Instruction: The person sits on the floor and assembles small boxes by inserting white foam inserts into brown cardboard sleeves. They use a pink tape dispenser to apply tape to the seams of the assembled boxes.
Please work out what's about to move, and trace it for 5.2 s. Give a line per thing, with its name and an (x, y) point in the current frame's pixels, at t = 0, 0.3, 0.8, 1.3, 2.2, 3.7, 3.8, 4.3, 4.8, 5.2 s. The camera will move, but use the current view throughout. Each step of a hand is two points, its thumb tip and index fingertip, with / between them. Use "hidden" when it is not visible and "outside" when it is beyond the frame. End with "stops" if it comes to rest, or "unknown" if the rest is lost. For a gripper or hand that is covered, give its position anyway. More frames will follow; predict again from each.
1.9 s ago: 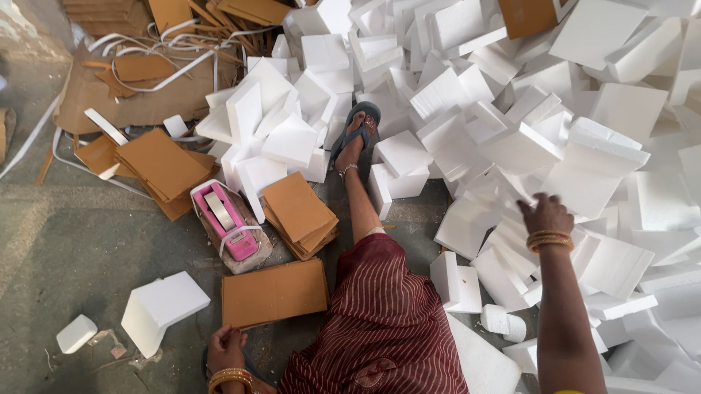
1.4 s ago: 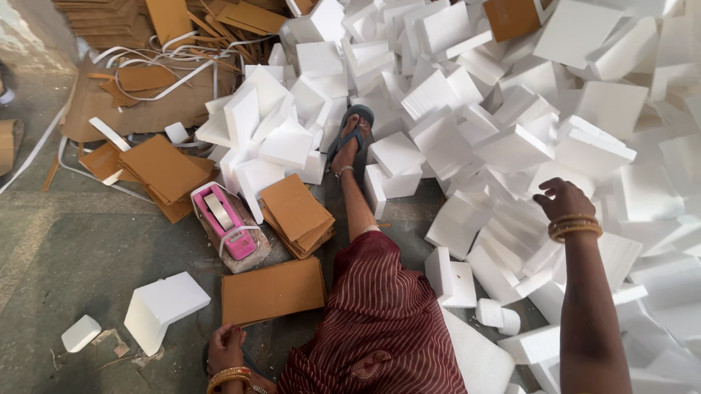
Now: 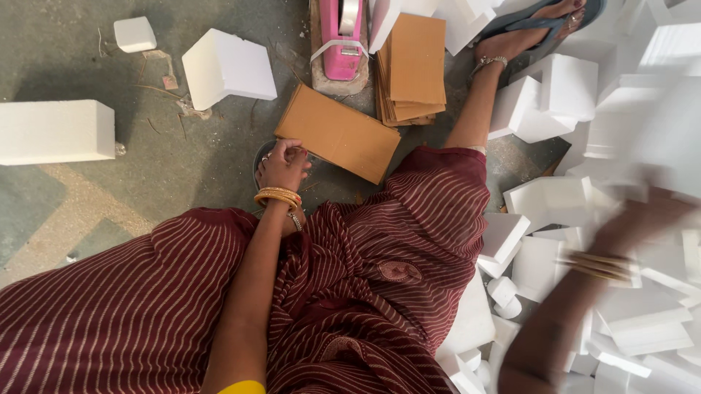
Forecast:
white L-shaped foam piece: hidden (379, 126) (345, 142) (362, 144) (360, 152) (344, 128) (348, 128) (340, 138) (343, 135) (342, 132)
long brown cardboard sheet: (337, 134) (337, 134) (337, 134) (304, 126) (330, 119) (321, 112) (325, 112) hidden hidden hidden
short brown cardboard sheet: (417, 59) (417, 59) (417, 59) (417, 59) (417, 59) (417, 59) (417, 59) (417, 59) (412, 55) (405, 88)
left hand: (303, 152)/(299, 145) (296, 136)/(289, 126) (290, 145)/(279, 122) (297, 144)/(282, 120) (333, 157)/(312, 138) (314, 141)/(296, 128) (316, 137)/(296, 122) (330, 117)/(326, 92) stops

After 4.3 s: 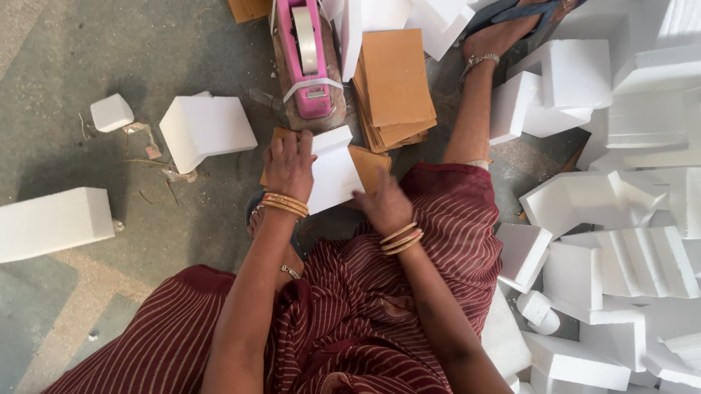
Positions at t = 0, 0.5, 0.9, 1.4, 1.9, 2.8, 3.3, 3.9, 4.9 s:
white L-shaped foam piece: (331, 170) (330, 168) (328, 166) (306, 189) (329, 144) (331, 148) (329, 150) (329, 143) (332, 142)
short brown cardboard sheet: (396, 77) (394, 67) (382, 116) (324, 164) (324, 177) (332, 175) (330, 180) (326, 175) (325, 172)
right hand: (355, 190)/(380, 164) (368, 99)/(420, 57) (353, 156)/(403, 114) (311, 208)/(334, 170) (316, 197)/(327, 158) (339, 157)/(348, 132) (335, 160)/(348, 137) (328, 156)/(346, 130) (354, 100)/(348, 92)

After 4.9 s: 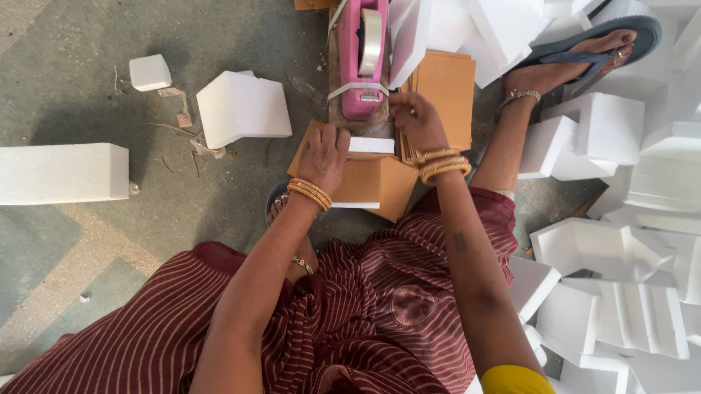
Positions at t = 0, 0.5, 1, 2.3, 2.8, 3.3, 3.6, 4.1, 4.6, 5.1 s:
white L-shaped foam piece: (366, 149) (368, 144) (369, 143) (364, 149) (366, 171) (336, 161) (337, 159) (352, 152) (369, 151) (368, 153)
short brown cardboard sheet: (357, 178) (358, 176) (355, 178) (359, 179) (357, 194) (342, 170) (331, 172) (349, 184) (357, 183) (356, 185)
left hand: (349, 155)/(343, 137) (347, 149)/(345, 134) (346, 151)/(346, 134) (339, 154)/(346, 138) (344, 170)/(349, 151) (314, 165)/(291, 152) (340, 192)/(311, 185) (364, 216)/(353, 217) (346, 154)/(356, 126) (339, 155)/(356, 124)
right hand: (396, 112)/(390, 103) (376, 162)/(377, 162) (366, 161)/(380, 165) (366, 124)/(384, 89) (369, 154)/(373, 138) (357, 195)/(366, 183) (369, 178)/(378, 144) (368, 167)/(361, 130) (362, 164)/(393, 113) (356, 167)/(400, 119)

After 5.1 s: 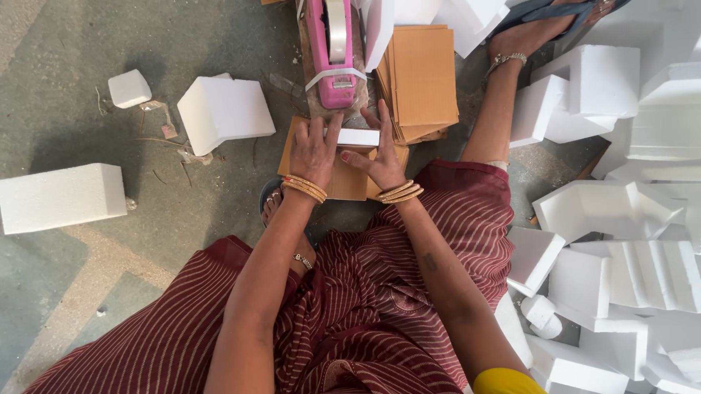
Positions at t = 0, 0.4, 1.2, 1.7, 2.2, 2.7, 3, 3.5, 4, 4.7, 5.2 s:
white L-shaped foam piece: (354, 140) (353, 139) (344, 140) (348, 131) (349, 132) (355, 133) (354, 132) (355, 133) (353, 134) (355, 141) (358, 164)
left hand: (326, 146)/(337, 112) (332, 147)/(337, 116) (334, 150)/(316, 126) (331, 140)/(326, 124) (331, 141)/(327, 128) (332, 141)/(331, 127) (331, 142)/(331, 127) (332, 142)/(332, 130) (329, 142)/(331, 131) (331, 145)/(334, 133) (332, 158)/(337, 140)
right hand: (343, 155)/(382, 100) (351, 153)/(360, 125) (352, 150)/(358, 124) (351, 144)/(360, 116) (353, 69)/(353, 75) (351, 164)/(352, 163) (349, 146)/(352, 148) (360, 149)/(381, 130) (348, 104)/(359, 70) (346, 105)/(357, 68) (350, 141)/(361, 94)

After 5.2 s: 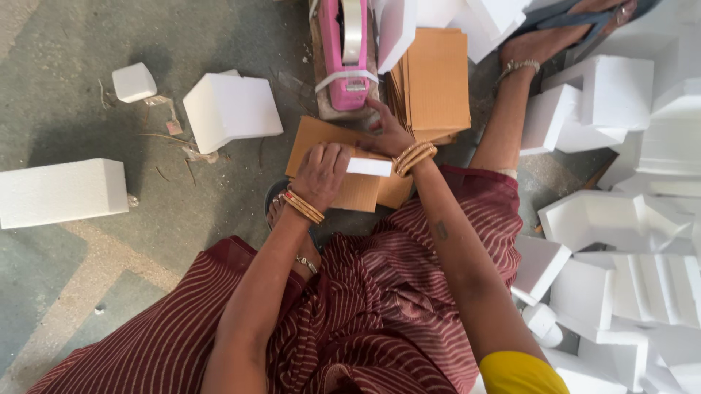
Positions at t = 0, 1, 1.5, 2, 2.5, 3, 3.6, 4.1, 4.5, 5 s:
white L-shaped foam piece: (365, 167) (344, 142) (359, 141) (363, 137) (367, 112) (366, 122) (363, 155) (360, 152) (366, 179) (371, 193)
long brown cardboard sheet: (367, 154) (322, 144) hidden hidden hidden hidden hidden hidden (353, 160) (360, 169)
short brown cardboard sheet: (356, 190) (353, 167) (359, 162) (363, 156) (367, 132) (363, 141) (365, 170) hidden hidden hidden
left hand: (340, 162)/(346, 144) (335, 192)/(302, 162) (347, 151)/(336, 120) (348, 147)/(334, 121) (352, 123)/(339, 97) (348, 136)/(341, 110) (345, 163)/(340, 137) (346, 161)/(340, 138) (345, 180)/(347, 161) (349, 191)/(356, 175)
right hand: (357, 143)/(369, 95) (376, 164)/(387, 141) (374, 158)/(376, 130) (358, 72)/(360, 79) (361, 152)/(362, 152) (358, 143)/(384, 144) (389, 121)/(390, 96) (353, 107)/(368, 68) (359, 144)/(365, 105) (359, 160)/(370, 115)

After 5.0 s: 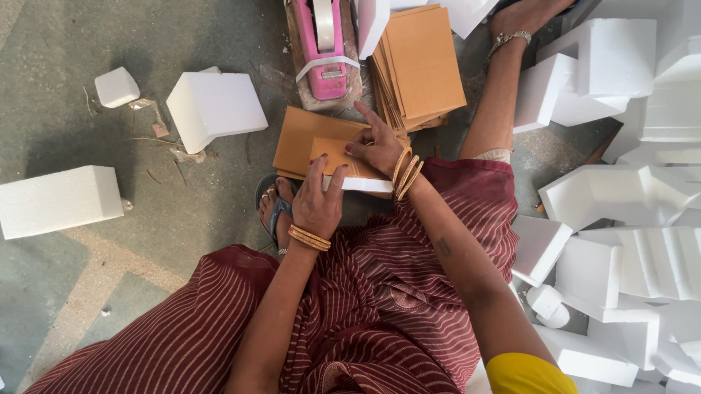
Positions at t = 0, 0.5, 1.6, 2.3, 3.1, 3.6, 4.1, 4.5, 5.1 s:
white L-shaped foam piece: (361, 183) (361, 183) (358, 194) (314, 166) (318, 177) (350, 146) (354, 172) (664, 174) hidden
long brown cardboard sheet: (348, 160) (346, 160) (353, 169) hidden hidden hidden (358, 137) hidden hidden
short brown cardboard sheet: hidden hidden hidden (318, 166) (327, 180) (357, 158) (368, 184) (672, 196) hidden
left hand: (338, 182)/(341, 165) (338, 183)/(341, 166) (335, 189)/(342, 175) (288, 169)/(276, 152) (316, 172)/(301, 163) (361, 179)/(324, 138) (355, 160)/(348, 150) (368, 167)/(364, 149) (364, 180)/(355, 165)
right hand: (348, 151)/(358, 104) (348, 147)/(354, 108) (349, 161)/(356, 130) (370, 161)/(373, 139) (355, 192)/(356, 154) (391, 171)/(402, 136) (407, 214)/(428, 166) outside outside

